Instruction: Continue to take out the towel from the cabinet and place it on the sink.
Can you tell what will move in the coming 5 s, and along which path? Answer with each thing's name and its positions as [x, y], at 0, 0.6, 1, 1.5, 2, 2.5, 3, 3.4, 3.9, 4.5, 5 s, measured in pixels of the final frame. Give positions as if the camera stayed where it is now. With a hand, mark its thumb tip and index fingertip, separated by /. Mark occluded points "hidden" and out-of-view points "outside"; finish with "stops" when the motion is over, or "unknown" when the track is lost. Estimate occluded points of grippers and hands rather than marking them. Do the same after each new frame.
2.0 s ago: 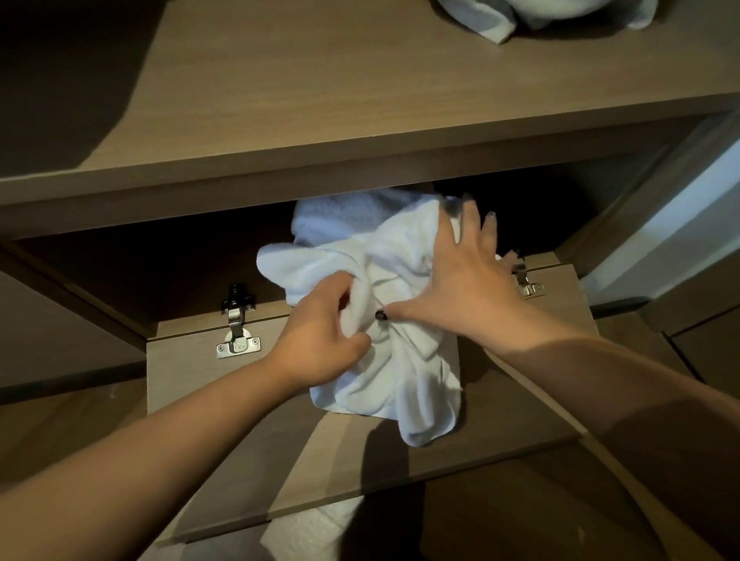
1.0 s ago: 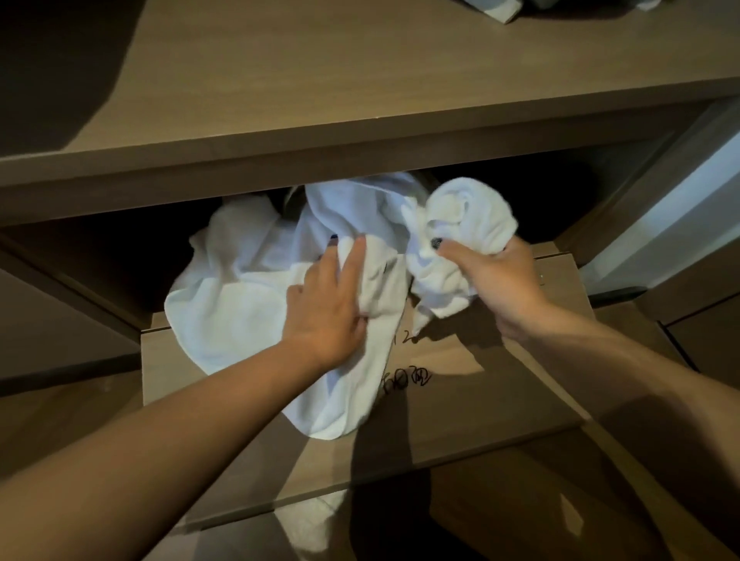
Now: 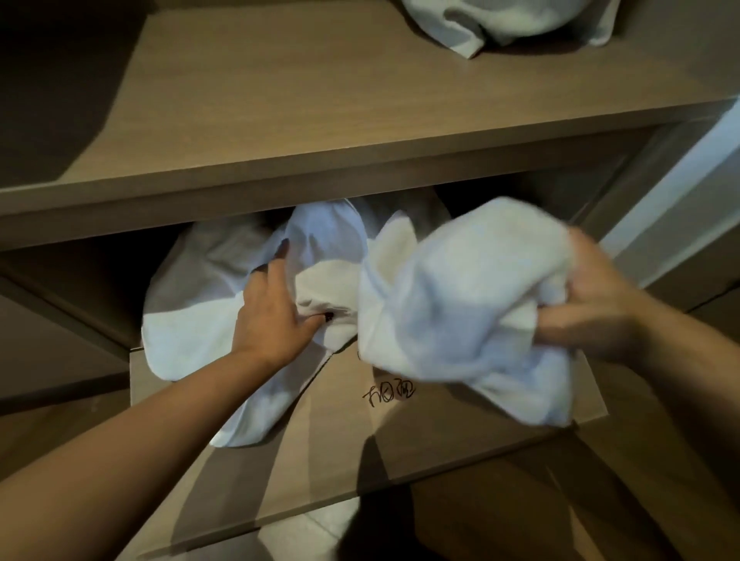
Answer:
bunch of white towels: [405, 307] [373, 297] [349, 300] [349, 300] [353, 328] [422, 355] [374, 338] [389, 333] [396, 344] hidden hidden
left hand: [330, 313]/[287, 249] [355, 315]/[337, 282] [302, 288]/[300, 255] [322, 314]/[281, 265] [305, 353]/[299, 339] [377, 383]/[388, 346] [329, 316]/[342, 311] [359, 313]/[343, 294] [332, 277]/[339, 276] unknown
right hand: [493, 322]/[453, 268] [443, 335]/[468, 248] [441, 336]/[439, 246] [449, 337]/[469, 250] [458, 315]/[472, 280] [473, 370]/[457, 315] [423, 358]/[436, 335] [425, 364]/[446, 347] [433, 339]/[465, 326] unknown

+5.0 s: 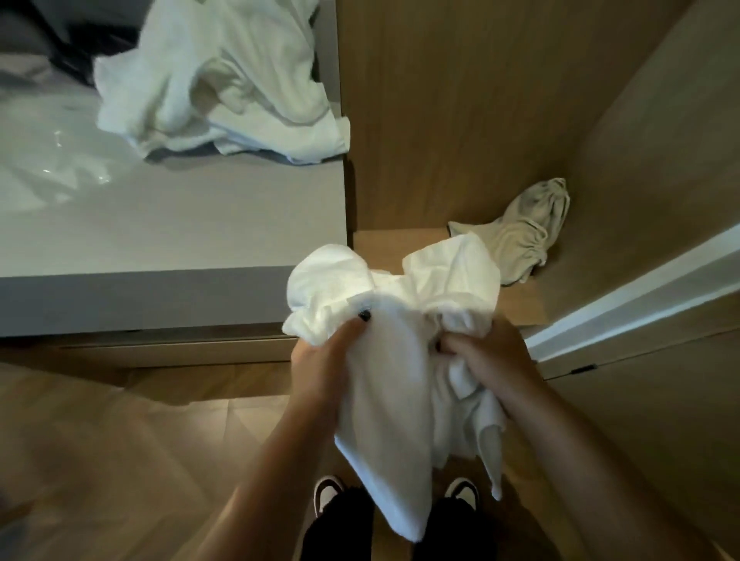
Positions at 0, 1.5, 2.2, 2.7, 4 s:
bunch of white towels: [399, 353] outside outside outside outside
left hand: [363, 320]/[348, 316] outside outside outside outside
right hand: [437, 337]/[456, 320] outside outside outside [299, 15]/outside

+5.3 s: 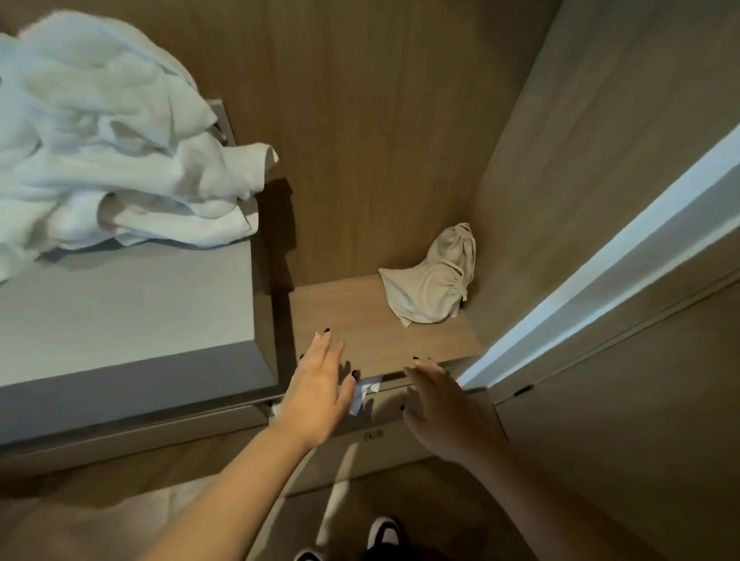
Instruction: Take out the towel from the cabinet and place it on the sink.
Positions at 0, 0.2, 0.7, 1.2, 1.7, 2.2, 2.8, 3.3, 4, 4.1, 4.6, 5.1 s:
bunch of white towels: [364, 391] [364, 391] [364, 391] [364, 391] [364, 391] [339, 387] [342, 396] [351, 395] [368, 395] [368, 393] [380, 391] [370, 404]
left hand: [353, 368]/[340, 328] [349, 398]/[339, 365] [364, 436]/[352, 412] [341, 419]/[331, 397] [330, 394]/[314, 389] [308, 387]/[273, 402] [354, 421]/[357, 413] [351, 427]/[351, 418] [356, 418]/[357, 410] [357, 422]/[356, 414] [349, 413]/[347, 415] [311, 403]/[315, 406]
right hand: [402, 400]/[402, 361] [391, 420]/[393, 385] [387, 453]/[390, 432] [377, 414]/[371, 398] [376, 404]/[367, 388] [373, 405]/[366, 388] [364, 382]/[367, 382] [378, 381]/[377, 374] [363, 430]/[362, 392] [369, 423]/[364, 397] [405, 382]/[401, 373] [378, 408]/[385, 378]

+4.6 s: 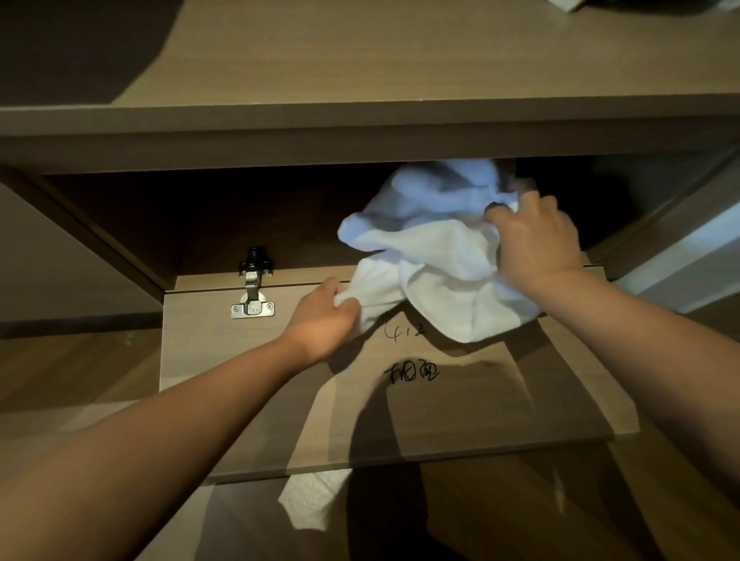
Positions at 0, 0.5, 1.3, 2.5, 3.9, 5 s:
bunch of white towels: [439, 249] [409, 273] [435, 290] [411, 418] [484, 411] hidden
wooden drop-down cabinet door: [393, 372] [393, 372] [393, 372] [393, 372] [361, 400] hidden
left hand: [351, 297]/[347, 302] [241, 238]/[247, 241] [379, 335]/[347, 260] [368, 325]/[379, 293] [354, 479]/[395, 414] unknown
right hand: [510, 234]/[501, 211] [429, 293]/[455, 223] [478, 295]/[464, 255] [427, 343]/[390, 271] [499, 353]/[480, 292] unknown

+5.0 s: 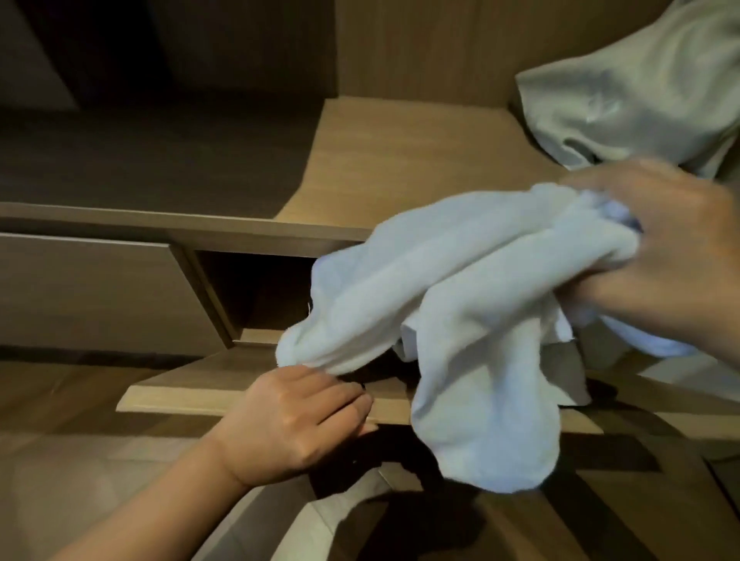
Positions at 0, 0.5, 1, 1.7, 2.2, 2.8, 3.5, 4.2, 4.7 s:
bunch of white towels: hidden hidden hidden [521, 95] [513, 104] outside hidden hidden hidden

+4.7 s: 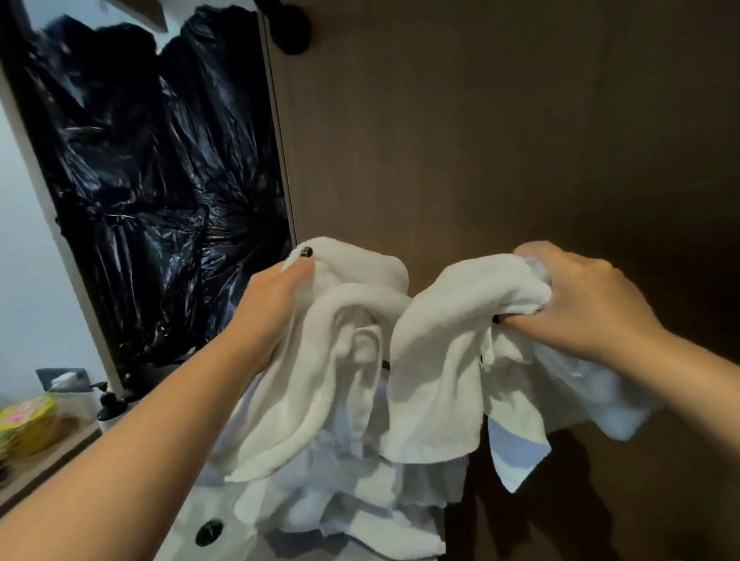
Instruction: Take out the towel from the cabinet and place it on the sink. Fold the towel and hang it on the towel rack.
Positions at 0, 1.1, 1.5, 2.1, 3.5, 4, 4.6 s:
bunch of white towels: [399, 353] [310, 368] [314, 400] [305, 415] stops
white hand towel: hidden hidden [319, 365] [315, 386] outside outside outside
left hand: [312, 260]/[331, 277] [278, 329]/[283, 336] [277, 392]/[280, 372] [254, 373]/[267, 356] [49, 545]/[52, 556] [26, 552]/[44, 553] outside
right hand: [495, 313]/[513, 258] [347, 345]/[366, 303] [347, 396]/[375, 361] [371, 390]/[387, 350] outside outside outside

